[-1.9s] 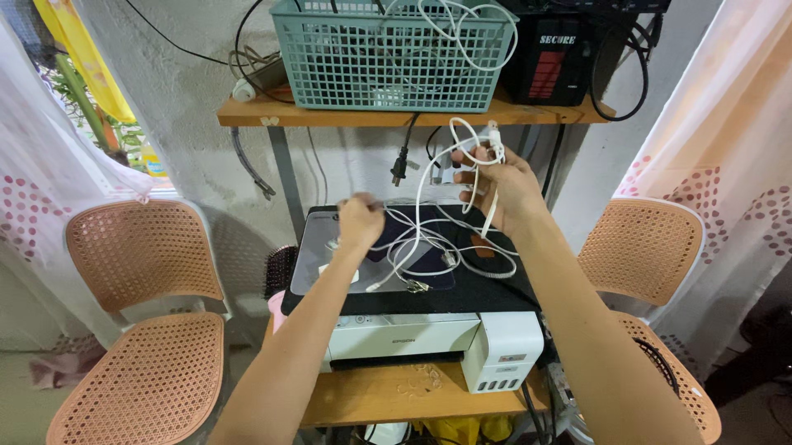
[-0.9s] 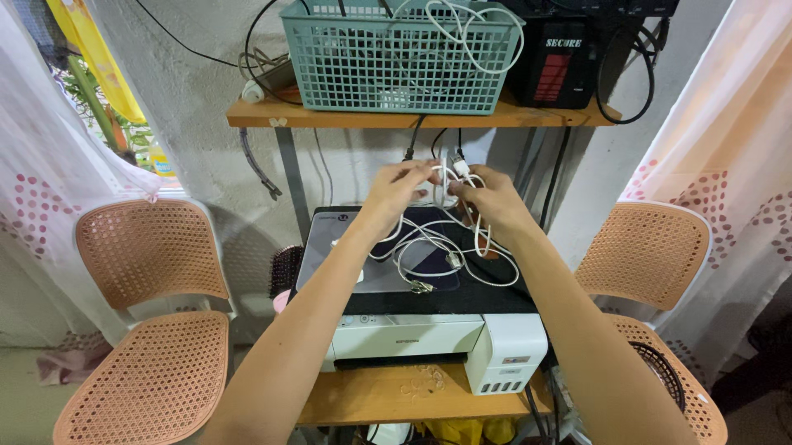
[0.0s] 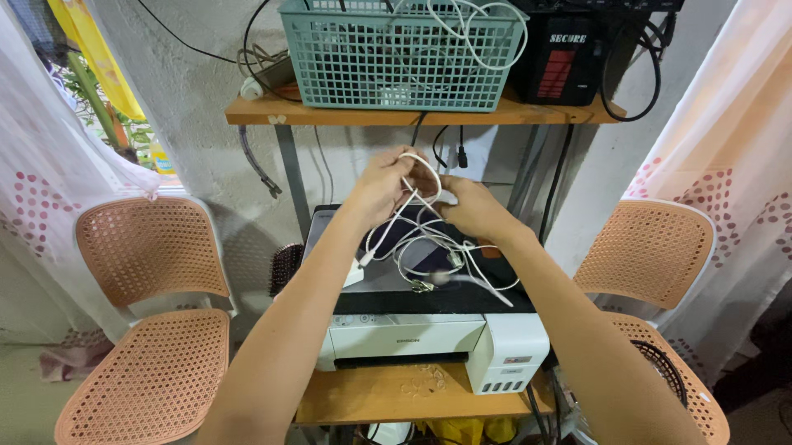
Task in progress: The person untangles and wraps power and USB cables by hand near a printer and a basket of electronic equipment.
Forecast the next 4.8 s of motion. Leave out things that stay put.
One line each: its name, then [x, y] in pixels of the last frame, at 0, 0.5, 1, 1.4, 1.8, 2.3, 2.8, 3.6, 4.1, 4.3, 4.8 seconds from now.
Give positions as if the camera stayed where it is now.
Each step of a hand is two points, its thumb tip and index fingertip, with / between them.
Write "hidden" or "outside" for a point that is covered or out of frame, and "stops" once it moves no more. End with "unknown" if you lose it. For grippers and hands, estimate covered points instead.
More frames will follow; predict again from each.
white USB cable: [418, 198] [432, 192] [435, 204] [443, 194] [469, 216] [457, 225] [450, 220] [469, 219] [448, 210] [442, 214] [456, 211]
left hand: [415, 159]/[426, 164] [371, 146]/[381, 153] [362, 140]/[375, 139] [348, 147]/[355, 142] [386, 177]/[365, 165] [447, 184]/[453, 173] [443, 149]/[452, 170] [432, 189]/[435, 192] [412, 137]/[427, 135] [414, 125]/[426, 121] [432, 203]/[453, 211]
right hand: [439, 211]/[430, 182] [490, 180]/[484, 189] [494, 219]/[500, 231] [502, 212]/[525, 194] [495, 188]/[496, 173] [420, 241]/[420, 220] [453, 161]/[442, 160] [462, 170]/[466, 170] [437, 166]/[426, 182] [423, 176]/[421, 200] [467, 187]/[458, 179]

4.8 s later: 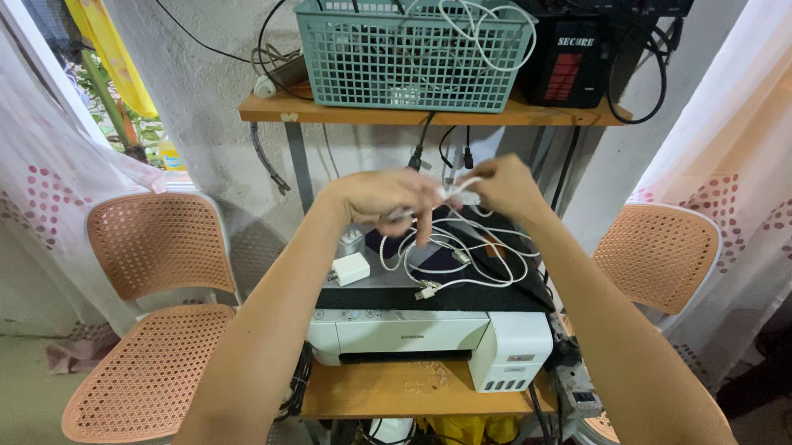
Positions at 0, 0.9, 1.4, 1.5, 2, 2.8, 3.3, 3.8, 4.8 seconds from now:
white USB cable: [458, 208] [434, 186] [423, 193] [415, 192] [440, 199] [410, 162] [434, 201] [419, 200] [401, 154]
left hand: [434, 198]/[456, 207] [430, 178]/[434, 191] [414, 147]/[420, 156] [409, 140]/[423, 147] [424, 200]/[430, 213] [404, 139]/[423, 133] [413, 162]/[435, 185] [399, 142]/[420, 187] [368, 127]/[377, 134]
right hand: [470, 185]/[460, 178] [480, 125]/[465, 146] [420, 183]/[416, 206] [417, 201]/[416, 218] [466, 186]/[466, 198] [419, 183]/[418, 194] [461, 166]/[471, 184] [420, 177]/[422, 172] [453, 169]/[445, 168]

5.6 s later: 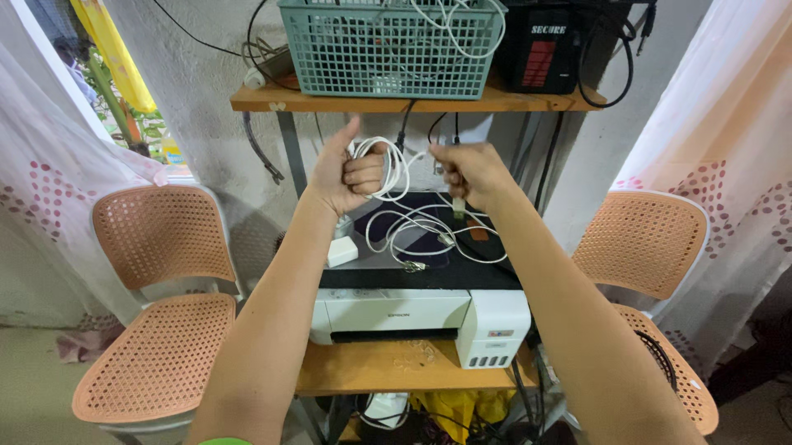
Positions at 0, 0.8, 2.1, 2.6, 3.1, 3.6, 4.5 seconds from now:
white USB cable: [385, 168] [398, 167] [423, 185] [413, 179] [424, 177] [421, 177] [411, 171]
left hand: [352, 118]/[378, 149] [382, 136]/[402, 140] [406, 151]/[411, 169] [399, 181]/[403, 184] [402, 174]/[408, 176] [404, 185]/[405, 187] [393, 175]/[405, 165]
right hand: [433, 149]/[444, 165] [403, 188]/[391, 185] [430, 187]/[425, 191] [423, 177]/[417, 189] [434, 171]/[425, 183] [426, 174]/[420, 186] [428, 179]/[420, 176]

